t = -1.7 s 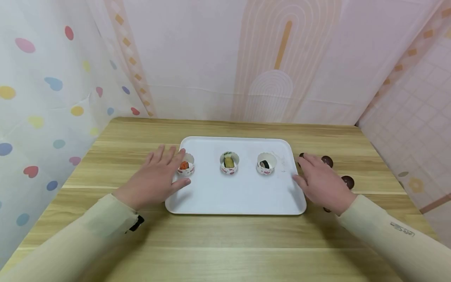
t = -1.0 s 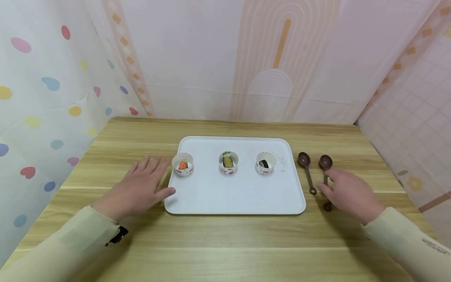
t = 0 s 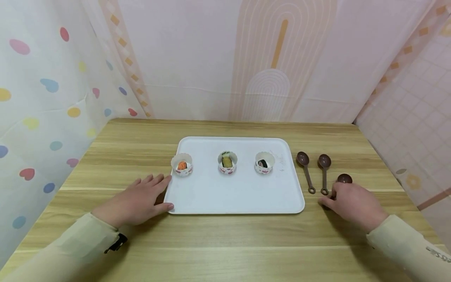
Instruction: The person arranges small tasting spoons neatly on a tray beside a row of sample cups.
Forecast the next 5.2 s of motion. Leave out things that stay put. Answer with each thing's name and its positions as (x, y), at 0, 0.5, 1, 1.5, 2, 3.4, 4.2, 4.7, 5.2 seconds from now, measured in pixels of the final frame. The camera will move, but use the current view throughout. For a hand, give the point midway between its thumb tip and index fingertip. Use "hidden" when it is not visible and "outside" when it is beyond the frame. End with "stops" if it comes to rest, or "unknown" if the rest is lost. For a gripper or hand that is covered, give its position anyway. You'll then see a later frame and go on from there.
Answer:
brown plastic spoon: (340, 184) (341, 187) (340, 190) (338, 189) (335, 187) (319, 170) (275, 160) (255, 160) (242, 160)
right hand: (314, 202) (317, 204) (320, 204) (320, 204) (322, 203) (312, 189) (272, 180) (252, 180) (240, 181)

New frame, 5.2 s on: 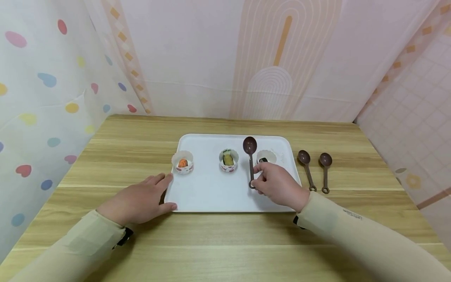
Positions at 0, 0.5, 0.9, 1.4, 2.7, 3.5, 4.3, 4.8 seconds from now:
brown plastic spoon: (251, 158) (237, 158) (226, 159) (215, 160) (206, 167) (206, 168) (205, 169) (202, 170)
right hand: (241, 179) (228, 179) (217, 179) (207, 181) (196, 186) (196, 188) stops

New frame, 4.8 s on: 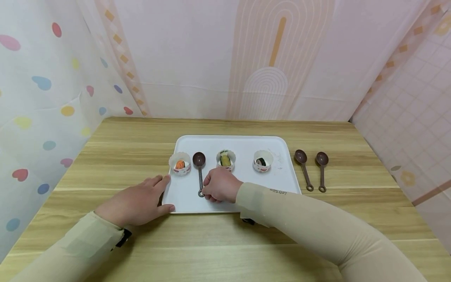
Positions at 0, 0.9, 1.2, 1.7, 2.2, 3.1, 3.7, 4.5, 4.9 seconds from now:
right hand: (194, 192) (197, 187) (198, 184) (201, 180) (207, 170) (217, 157) (223, 155) unknown

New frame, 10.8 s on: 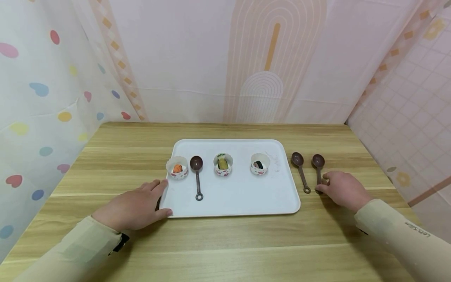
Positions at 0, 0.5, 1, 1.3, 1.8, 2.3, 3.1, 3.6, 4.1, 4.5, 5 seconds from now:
brown plastic spoon: (319, 172) (318, 172) (318, 172) (318, 172) (318, 172) (318, 172) (319, 167) (316, 164) (308, 162) (300, 161) (289, 160)
right hand: (309, 188) (308, 188) (308, 187) (308, 187) (308, 186) (308, 187) (309, 183) (304, 180) (297, 177) (288, 178) (278, 178)

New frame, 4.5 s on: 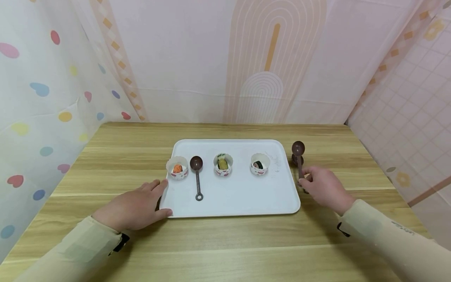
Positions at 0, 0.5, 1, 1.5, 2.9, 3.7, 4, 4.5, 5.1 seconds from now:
brown plastic spoon: (300, 161) (289, 160) (281, 160) (271, 160) (254, 164) (247, 166) (245, 168) (244, 170) (243, 172)
right hand: (288, 178) (278, 178) (271, 178) (263, 179) (246, 184) (240, 186) (238, 187) stops

